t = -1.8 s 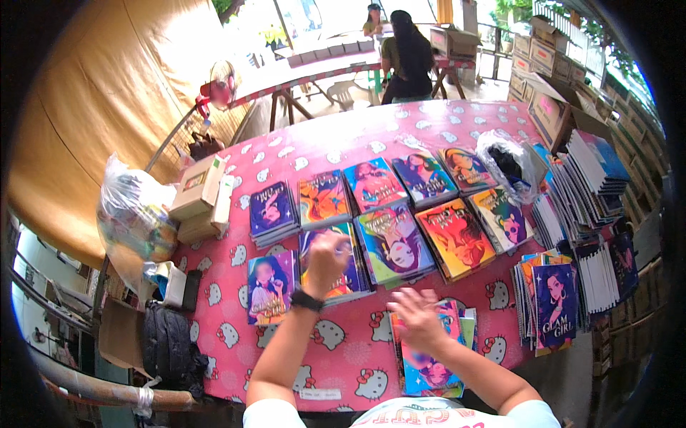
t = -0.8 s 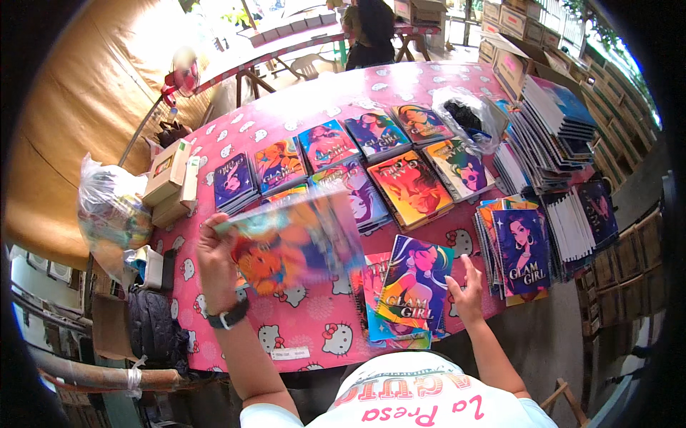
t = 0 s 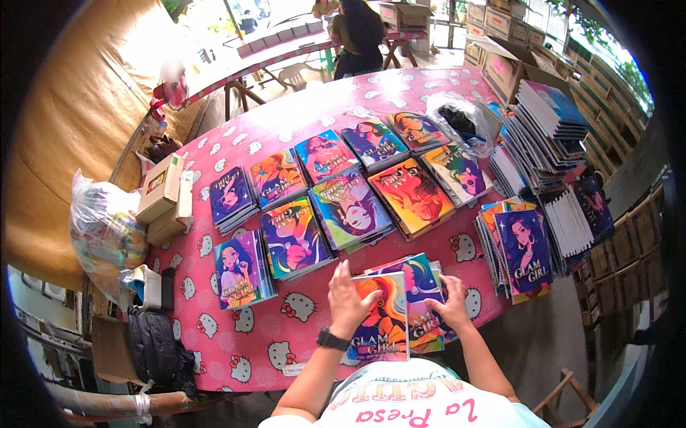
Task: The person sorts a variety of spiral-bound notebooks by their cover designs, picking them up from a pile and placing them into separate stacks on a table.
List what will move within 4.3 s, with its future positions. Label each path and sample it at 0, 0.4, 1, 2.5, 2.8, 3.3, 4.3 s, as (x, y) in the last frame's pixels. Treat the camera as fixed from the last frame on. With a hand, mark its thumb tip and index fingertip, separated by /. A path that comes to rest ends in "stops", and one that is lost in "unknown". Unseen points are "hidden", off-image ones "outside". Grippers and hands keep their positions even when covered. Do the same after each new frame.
green-haired girl notebook: (420, 294) (443, 291) (409, 326) hidden hidden hidden hidden
orange cover notebook: (378, 318) (345, 318) (354, 272) (411, 308) (411, 308) hidden hidden
purple and teal notebook: (240, 271) (240, 271) (240, 271) (207, 275) (255, 274) (367, 321) hidden
navy Glam Girl notebook: (229, 195) (229, 195) (229, 195) (209, 188) (249, 167) (401, 304) (384, 291)
cream cover notebook: (458, 173) (458, 173) (458, 173) (458, 173) (458, 173) (458, 173) (440, 181)
left hand: (378, 290)/(351, 264) (345, 306)/(310, 284) (327, 276)/(324, 263) (235, 289)/(229, 291) (240, 284)/(240, 281) (360, 297)/(340, 286) (406, 143)/(398, 145)
right hand: (425, 302)/(442, 277) (470, 282)/(471, 272) (444, 295)/(449, 283) (249, 220)/(241, 208) (273, 156)/(270, 145) (433, 343)/(426, 333) (460, 177)/(473, 168)

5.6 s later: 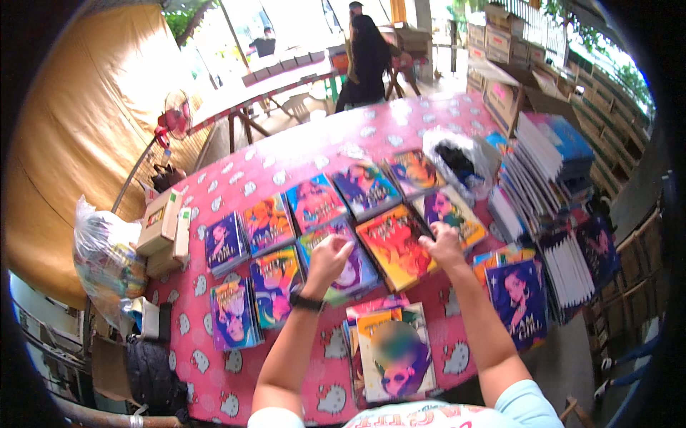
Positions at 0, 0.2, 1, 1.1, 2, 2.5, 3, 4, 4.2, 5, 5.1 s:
dark blue and teal notebook: (366, 189) (356, 187) (380, 353) (378, 348) (354, 363) hidden hidden hidden hidden hidden hidden
red and yellow notebook: (400, 246) (388, 238) (424, 334) (431, 317) (403, 351) (403, 351) hidden hidden hidden hidden hidden
pink and blue notebook: (315, 202) (315, 202) (315, 202) (315, 202) (309, 203) (360, 332) (360, 360) hidden hidden hidden hidden
green and lilac notebook: (343, 265) (343, 265) (343, 265) (343, 265) (332, 262) (457, 326) (402, 354) hidden hidden hidden hidden
green-haired girl notebook: (278, 286) (278, 286) (278, 286) (278, 286) (278, 286) (278, 286) (274, 292) (390, 343) (374, 354) (336, 367) (336, 367)
orange cover notebook: (267, 224) (267, 224) (267, 224) (267, 224) (267, 224) (267, 224) (267, 224) (363, 336) hidden hidden hidden
navy Glam Girl notebook: (223, 241) (223, 241) (223, 241) (223, 241) (223, 241) (223, 241) (223, 241) (223, 241) (223, 241) (203, 250) (193, 251)
purple and teal notebook: (233, 314) (233, 314) (233, 314) (233, 314) (233, 314) (233, 314) (233, 314) (233, 314) (233, 314) (244, 302) (272, 268)
left hand: (348, 246)/(341, 243) (359, 202)/(332, 196) (362, 368)/(350, 367) (363, 370)/(347, 367) (306, 217)/(279, 214) (350, 360)/(334, 350) (265, 276)/(261, 273) (369, 379)/(349, 364) (370, 392)/(344, 352) (196, 263)/(186, 263) (196, 269)/(190, 267)
right hand: (416, 245)/(430, 230) (405, 247)/(423, 229) (431, 338)/(442, 337) (458, 326)/(469, 324) (340, 261)/(354, 244) (447, 325)/(443, 316) (317, 304)/(331, 284) (432, 343)/(442, 321) (424, 352)/(431, 320) (255, 301)/(253, 276) (299, 279)/(295, 257)

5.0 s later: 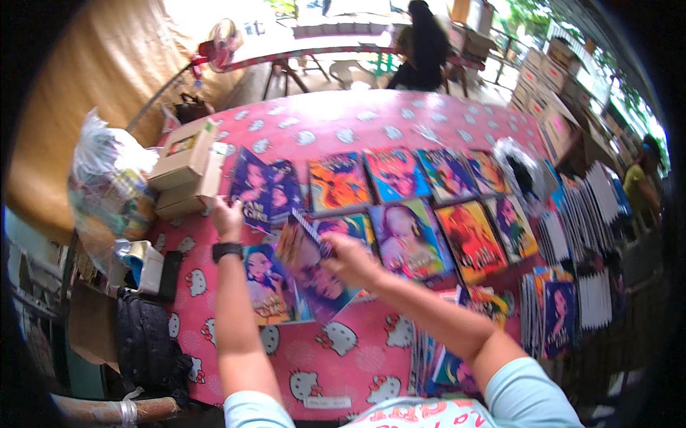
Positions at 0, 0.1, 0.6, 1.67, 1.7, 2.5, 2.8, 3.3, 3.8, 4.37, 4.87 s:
navy Glam Girl notebook: (252, 190) (254, 187) (426, 356) hidden hidden hidden hidden hidden hidden hidden hidden
purple and teal notebook: (316, 265) (393, 232) (468, 344) (485, 342) (485, 342) (485, 342) (485, 342) (485, 342) hidden hidden hidden
brown and orange notebook: (488, 173) (488, 173) (488, 173) (488, 173) (488, 173) (490, 165) (504, 169) (603, 291) (515, 337) (533, 314) (533, 314)
cream cover notebook: (514, 227) (514, 227) (514, 227) (514, 227) (514, 227) (514, 227) (510, 224) (528, 196) (461, 330) stops
left hand: (238, 204)/(224, 201) (252, 212)/(242, 208) (419, 371)/(402, 353) (442, 264)/(430, 247) (453, 247)/(444, 233) (511, 239)/(523, 228) (498, 238)/(486, 201) (490, 167)/(484, 149) (467, 303)/(448, 282) (434, 184)/(409, 174) (447, 243)/(425, 213)
right hand: (324, 265)/(327, 235) (410, 251)/(410, 225) (485, 349)/(504, 328) (535, 265)/(536, 246) (535, 249)/(534, 236) (493, 179)/(497, 178) (507, 174)/(511, 170) (604, 328)/(603, 310) (507, 357)/(530, 336) (466, 247)/(483, 231) (447, 184)/(463, 179)

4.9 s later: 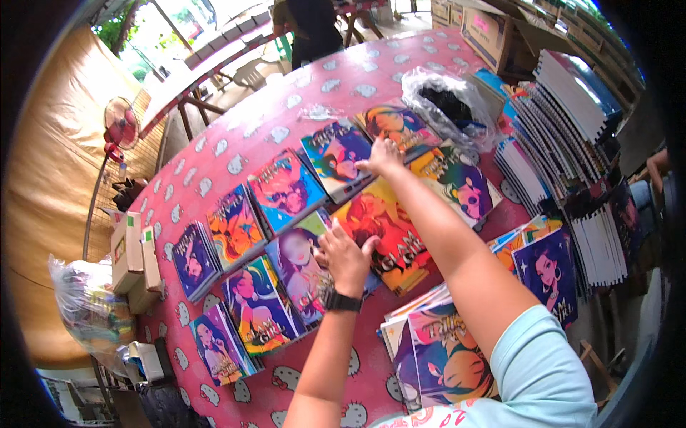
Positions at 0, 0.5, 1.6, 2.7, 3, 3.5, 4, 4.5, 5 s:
red and yellow notebook: (381, 230) (358, 341) hidden hidden hidden hidden hidden hidden hidden
dark blue and teal notebook: (338, 155) (545, 127) (452, 384) hidden hidden hidden hidden hidden hidden
pink and blue notebook: (285, 190) (285, 190) (280, 192) (461, 336) (474, 340) (474, 340) (474, 340) hidden hidden
green and lilac notebook: (303, 265) hidden (337, 269) hidden hidden hidden hidden hidden hidden
green-haired girl notebook: (259, 306) (259, 306) (259, 306) (259, 306) (259, 306) (268, 305) (246, 344) hidden hidden
orange cover notebook: (234, 226) (234, 226) (234, 226) (234, 226) (234, 226) (233, 231) (242, 185) (456, 359) hidden
purple and teal notebook: (220, 345) (220, 345) (220, 345) (220, 345) (220, 345) (220, 345) (220, 345) (220, 345) (236, 331)
left hand: (377, 240)/(333, 219) (298, 303)/(273, 271) (341, 282)/(279, 260) (429, 365)/(387, 325) (383, 346)/(338, 314) (270, 312)/(234, 303) (233, 344)/(231, 337) (397, 362)/(372, 344) (230, 347)/(214, 344)
right hand: (360, 162)/(381, 144) (588, 160)/(568, 132) (293, 199)/(317, 166) (485, 346)/(495, 300) (483, 317)/(497, 249) (246, 237)/(264, 205) (383, 134)/(350, 91) (495, 355)/(522, 323) (210, 274)/(217, 253)

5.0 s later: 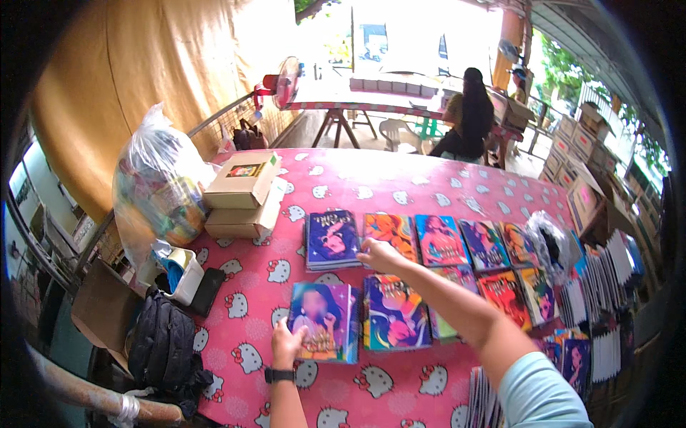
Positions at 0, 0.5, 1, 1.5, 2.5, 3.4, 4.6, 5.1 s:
purple and teal notebook: (319, 319) (326, 319) (508, 380) (489, 376) hidden hidden hidden hidden
navy Glam Girl notebook: (332, 238) (387, 216) (563, 367) (527, 378) (545, 377) hidden hidden hidden
bundle of spiral notebooks: hidden hidden hidden (508, 410) (531, 391) (557, 378) (560, 383) (551, 388)
left hand: (306, 329)/(284, 317) (316, 329)/(305, 320) (505, 385)/(496, 369) (494, 373)/(478, 356) (502, 390)/(496, 381) (556, 409)/(546, 368) (535, 407)/(549, 353) (519, 404)/(531, 357)
right hand: (360, 258)/(370, 248) (401, 216)/(408, 202) (577, 380)/(576, 369) (551, 384)/(549, 367) (555, 392)/(546, 376) (565, 394)/(556, 385) (546, 410)/(566, 386) (538, 412)/(553, 388)

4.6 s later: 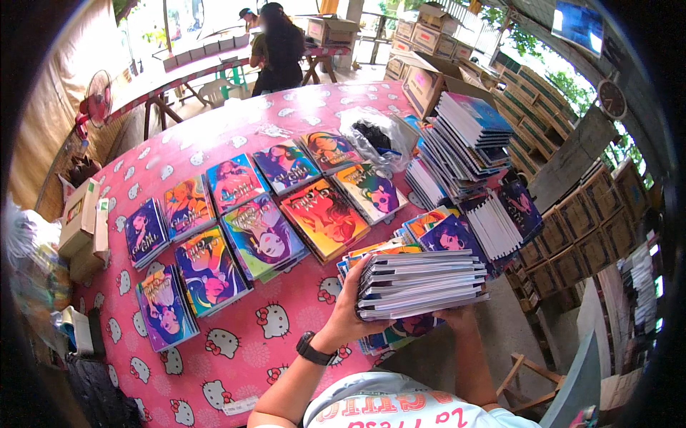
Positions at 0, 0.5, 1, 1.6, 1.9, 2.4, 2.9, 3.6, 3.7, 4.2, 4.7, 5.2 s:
bundle of spiral notebooks: (421, 285) (416, 291) (408, 278) (396, 321) (388, 289) (384, 265) (410, 266) (418, 275) (422, 279) (472, 285) (423, 225) (379, 245)
left hand: (394, 323)/(372, 257) (385, 318)/(365, 265) (382, 318)/(372, 280) (358, 335)/(351, 302) (344, 323)/(332, 295) (356, 309)/(342, 286) (371, 307)/(358, 280) (358, 278)/(377, 267) (358, 280)/(383, 275) unknown
right hand: (434, 313)/(450, 278) (418, 321)/(429, 286) (418, 318)/(437, 268) (434, 350)/(437, 288) (435, 321)/(451, 250) (415, 300)/(433, 238) (447, 301)/(474, 217) (448, 275)/(437, 237) (459, 280)/(447, 236) (461, 281)/(465, 232) (462, 273)/(468, 205) (420, 280)/(420, 224)

